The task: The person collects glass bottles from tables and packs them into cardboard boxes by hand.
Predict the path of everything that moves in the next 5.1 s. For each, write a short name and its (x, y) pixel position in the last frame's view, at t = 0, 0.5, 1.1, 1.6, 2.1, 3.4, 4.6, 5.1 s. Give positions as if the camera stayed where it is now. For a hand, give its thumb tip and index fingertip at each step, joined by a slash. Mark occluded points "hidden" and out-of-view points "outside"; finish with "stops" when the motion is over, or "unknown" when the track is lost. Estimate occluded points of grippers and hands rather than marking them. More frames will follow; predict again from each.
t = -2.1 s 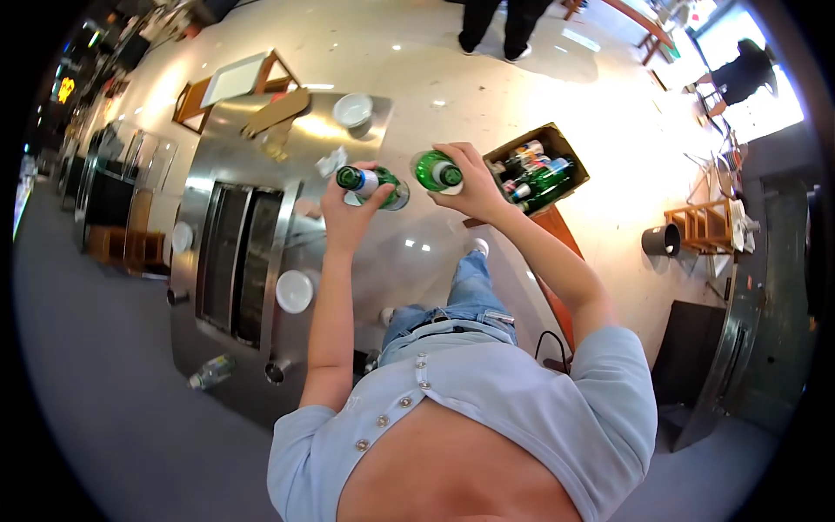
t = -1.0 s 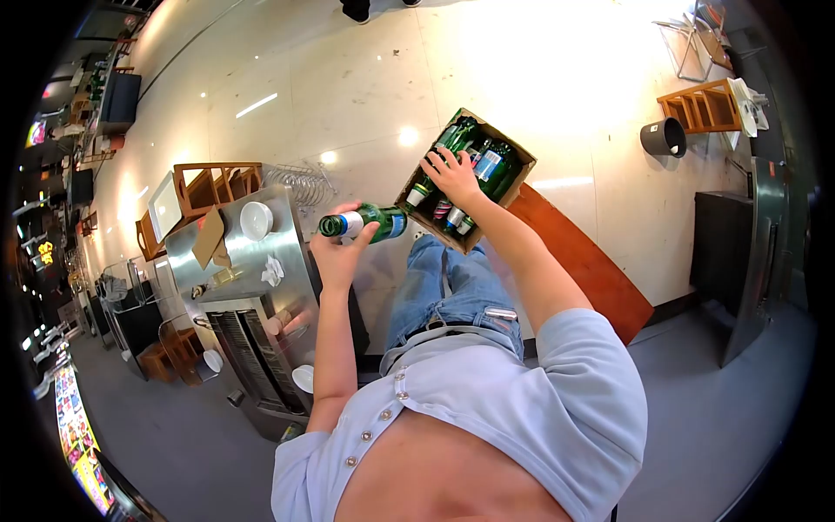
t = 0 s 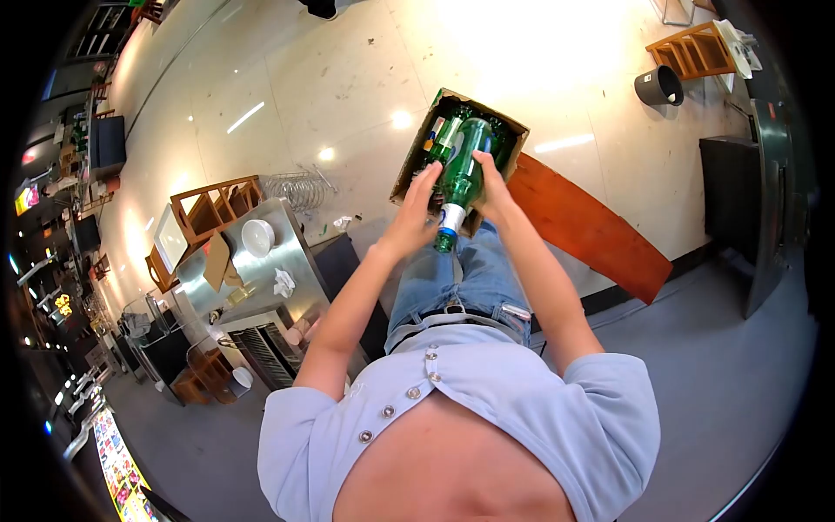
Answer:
green beer bottle with blue label: (465, 174) (511, 185) (490, 170) (490, 163) (487, 168) (463, 165) stops
cardboard box of bottles: (459, 159) (459, 159) (459, 159) (459, 159) (459, 159) (449, 165) (440, 183) (438, 178)
left hand: (441, 207)/(440, 169) (486, 179)/(496, 158) (466, 177)/(479, 150) (459, 186)/(482, 146) (441, 199)/(436, 177) (429, 235)/(430, 237) (456, 247)/(470, 248) (452, 236)/(460, 235)
right hand: (475, 151)/(460, 155) (506, 174)/(536, 165) (481, 164)/(521, 155) (478, 159)/(515, 153) (482, 181)/(505, 161) (481, 115)/(472, 113) (431, 97)/(424, 103) (425, 108)/(417, 113)

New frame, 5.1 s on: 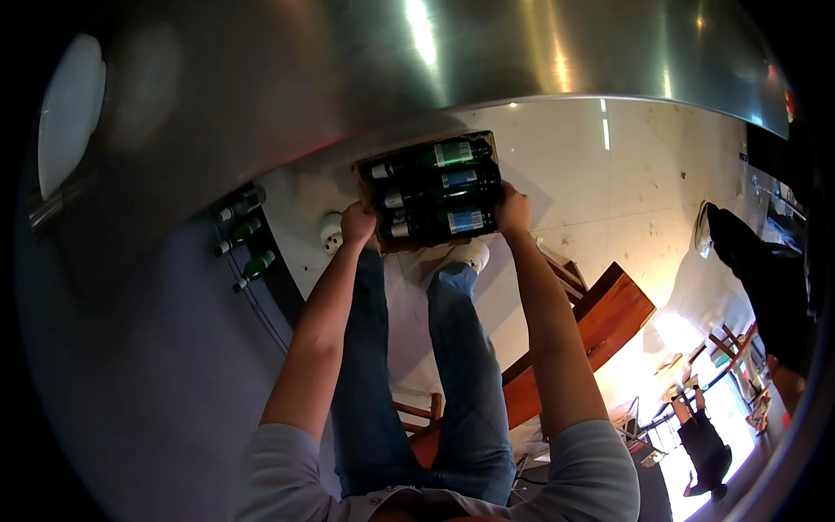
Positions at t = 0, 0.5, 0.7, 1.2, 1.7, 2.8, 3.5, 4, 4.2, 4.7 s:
green beer bottle with white neck label: (256, 268) (256, 268) (256, 268) (256, 268) (256, 268) (250, 275) (391, 254) (425, 219) (426, 218) (436, 224)
clear glass bottle with yellow barcode label: (243, 205) (243, 205) (243, 205) (243, 205) (243, 205) (245, 210) (301, 191) (427, 173) (432, 172) (439, 176)
left hand: (371, 208)/(372, 215) (365, 252)/(364, 241) (308, 307)/(306, 298) (222, 381)/(224, 367) (235, 342)/(215, 341) (256, 281)/(249, 282) (355, 260)/(367, 265) (393, 210)/(407, 222) (394, 206)/(406, 216) (413, 217)/(428, 228)
right hand: (501, 195)/(497, 185) (477, 212)/(483, 199) (419, 242)/(418, 232) (268, 342)/(269, 325) (273, 300)/(277, 293) (245, 217)/(238, 204) (291, 211)/(273, 183) (392, 197)/(374, 174) (392, 194)/(377, 174) (406, 198)/(394, 172)

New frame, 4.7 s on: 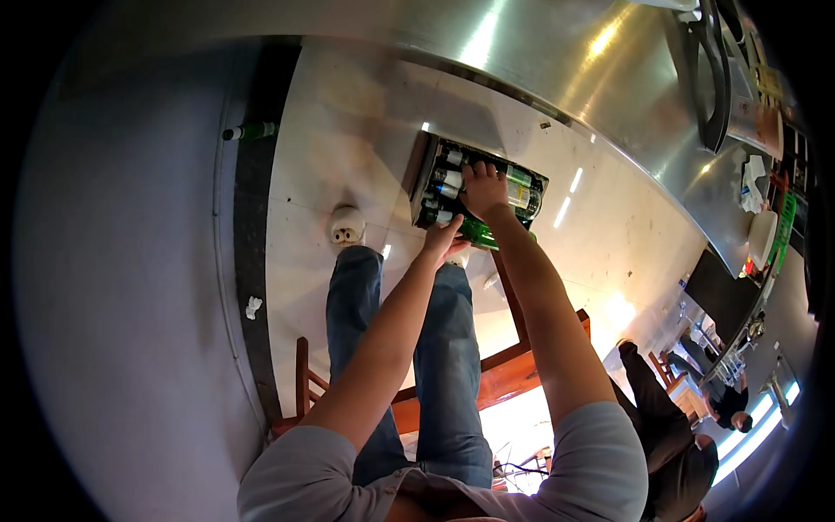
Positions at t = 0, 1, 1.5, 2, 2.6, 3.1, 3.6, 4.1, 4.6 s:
green beer bottle with pale label: (250, 132) (250, 132) (253, 135) (290, 185) (499, 230) (498, 216) (512, 222) (512, 196) (523, 190)
clear glass bottle with yellow barcode label: (501, 192) (499, 191) (499, 191) (499, 191) (499, 191) (499, 191) (500, 191) (489, 153) (498, 194)
left hand: (460, 214)/(458, 225) (261, 183)/(230, 172) (248, 139)/(244, 134) (267, 194)/(260, 182) (446, 209)/(435, 198) (454, 182)/(443, 162) (471, 196)/(494, 173) (467, 172)/(489, 134) (480, 209)/(508, 173)
right hand: (465, 195)/(468, 166) (399, 191)/(400, 167) (326, 200)/(317, 186) (373, 199)/(387, 195) (544, 226)/(543, 225) (539, 217)/(538, 220) (546, 220)/(543, 224) (540, 200)/(540, 205) (537, 192)/(536, 199)

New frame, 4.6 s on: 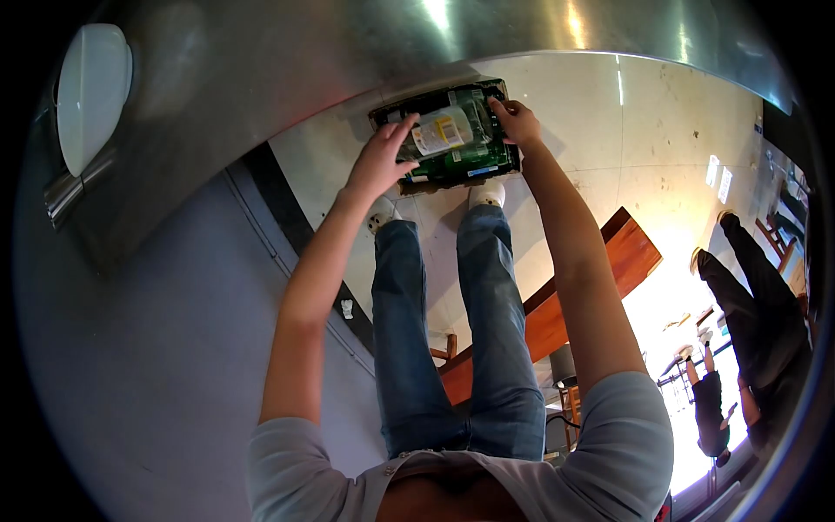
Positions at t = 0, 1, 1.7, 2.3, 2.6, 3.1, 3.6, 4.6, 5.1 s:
green beer bottle with pale label: (467, 111) (443, 116) stops
clear glass bottle with yellow barcode label: (437, 133) (459, 150) stops
clear glass bottle with yellow label: hidden hidden hidden hidden hidden hidden hidden (400, 111) (410, 86)
left hand: (415, 164)/(416, 114) (402, 221)/(365, 184) (134, 281)/(143, 263) unknown
right hand: (485, 102)/(502, 106) (539, 178)/(537, 191) (503, 159)/(500, 156) (29, 258)/(44, 254) unknown

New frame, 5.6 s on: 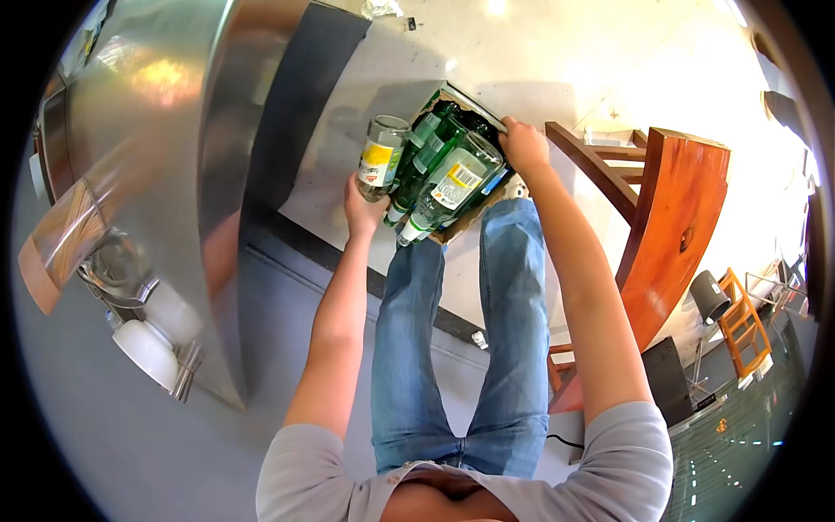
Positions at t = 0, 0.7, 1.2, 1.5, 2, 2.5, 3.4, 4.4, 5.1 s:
cardboard box of bottles: (449, 163) (457, 155) (488, 115) (504, 91) (535, 39) (553, 3) outside stops
clear glass bottle with yellow label: (380, 158) (378, 152) (409, 100) (429, 64) outside outside outside outside outside
left hand: (384, 194)/(363, 172) (395, 190)/(373, 172) (431, 138)/(405, 117) (460, 86)/(434, 65) (502, 17)/(476, 0) outside outside outside outside
right hand: (503, 134)/(505, 127) (511, 124)/(509, 114) (541, 74)/(536, 69) (563, 35)/(556, 34) outside outside outside outside outside

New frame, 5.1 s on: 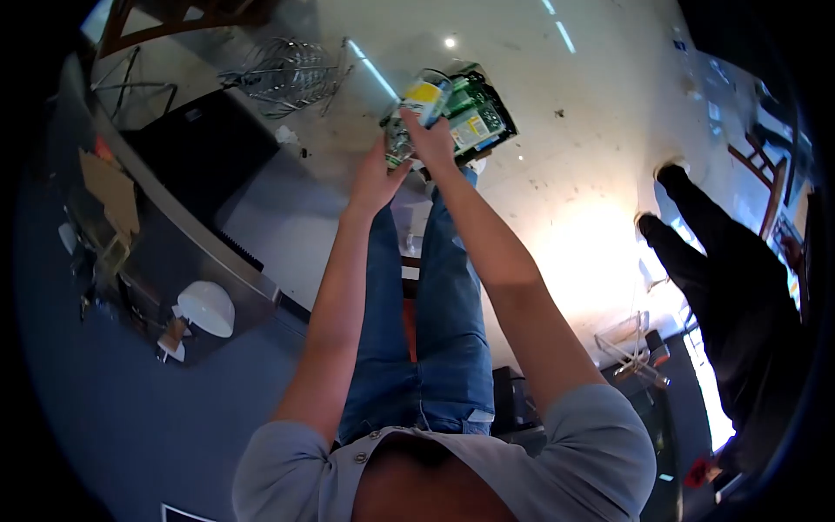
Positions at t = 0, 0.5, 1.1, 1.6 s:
clear glass bottle with yellow label: (417, 112) (398, 90) (409, 73) (409, 67)
left hand: (408, 163)/(393, 137) (399, 113)/(388, 95) (413, 80)/(409, 66) (413, 83)/(409, 66)
right hand: (403, 112)/(431, 125) (422, 81)/(412, 101) (417, 76)/(412, 66) (415, 80)/(410, 72)

